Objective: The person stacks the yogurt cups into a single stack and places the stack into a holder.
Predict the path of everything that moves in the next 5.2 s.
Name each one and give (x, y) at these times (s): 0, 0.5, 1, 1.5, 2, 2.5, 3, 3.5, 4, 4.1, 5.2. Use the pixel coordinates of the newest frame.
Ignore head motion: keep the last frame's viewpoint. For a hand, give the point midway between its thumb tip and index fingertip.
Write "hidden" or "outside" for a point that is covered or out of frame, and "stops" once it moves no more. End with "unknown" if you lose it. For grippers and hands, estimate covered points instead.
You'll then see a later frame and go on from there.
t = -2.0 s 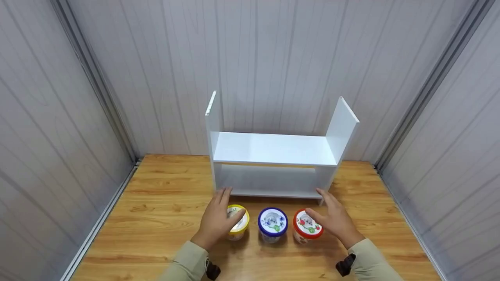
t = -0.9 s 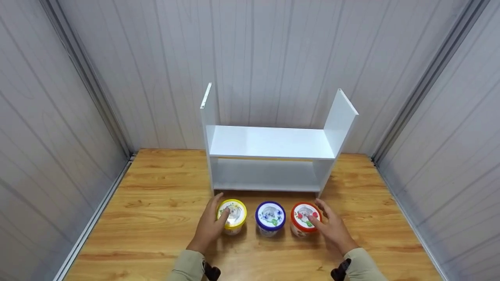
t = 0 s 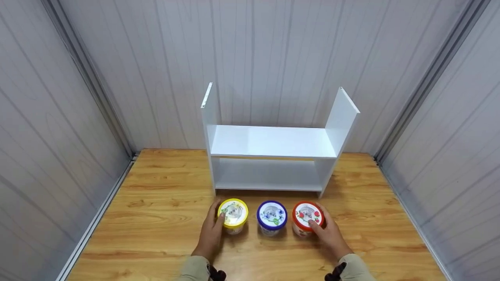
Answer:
yogurt cup with red lid: (307, 219) (307, 218) (307, 218) (307, 216) (307, 210) (307, 204) (302, 199) (296, 194) (288, 192) (286, 192) (267, 195)
right hand: (310, 209) (311, 210) (311, 210) (310, 206) (310, 200) (310, 195) (305, 190) (299, 185) (290, 182) (289, 182) (269, 184)

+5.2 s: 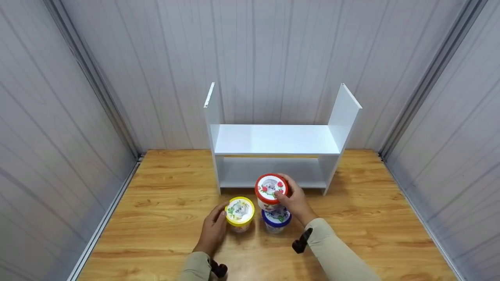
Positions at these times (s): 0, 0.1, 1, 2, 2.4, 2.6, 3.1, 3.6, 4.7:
yogurt cup with yellow lid: (240, 214) (240, 214) (239, 214) (238, 224) stops
yogurt cup with red lid: (271, 192) (269, 192) (258, 194) (245, 199) (242, 199) stops
right hand: (273, 181) (271, 182) (260, 183) (246, 187) (243, 187) (242, 188) (241, 188) (246, 183) (271, 184)

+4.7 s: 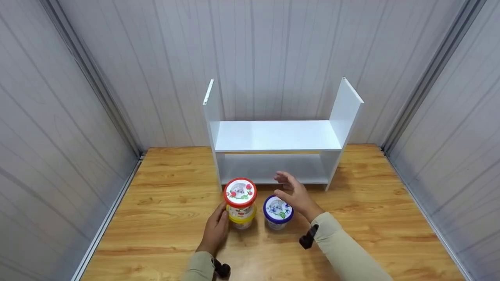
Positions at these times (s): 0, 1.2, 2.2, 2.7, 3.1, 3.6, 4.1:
yogurt cup with blue lid: (278, 212) (278, 211) (276, 211) (276, 210) (276, 206) (277, 201) (278, 197)
right hand: (272, 181) (276, 201) (279, 201) (278, 200) (279, 195) (280, 190) (281, 184)

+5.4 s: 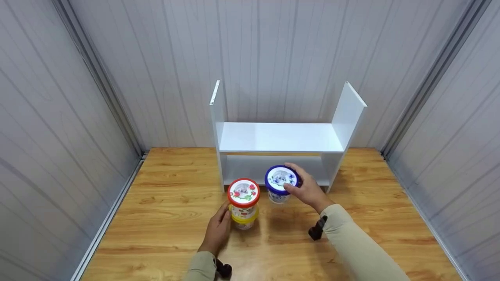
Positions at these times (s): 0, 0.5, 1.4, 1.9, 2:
yogurt cup with blue lid: (281, 183) (278, 180) (271, 174) (265, 173) (263, 173)
right hand: (280, 173) (277, 170) (270, 162) (263, 162) (262, 162)

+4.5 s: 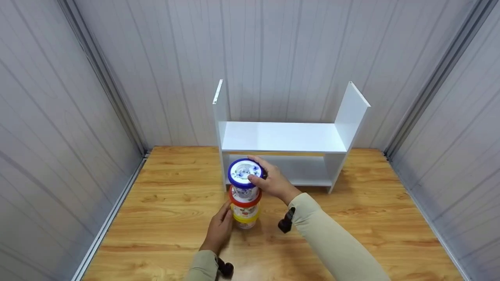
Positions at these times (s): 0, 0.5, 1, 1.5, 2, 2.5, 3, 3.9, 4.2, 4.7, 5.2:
right hand: (244, 165) (253, 159) (273, 159) (301, 156) (319, 156) (330, 154) (338, 151) (345, 145) (345, 143) (343, 142) (342, 141)

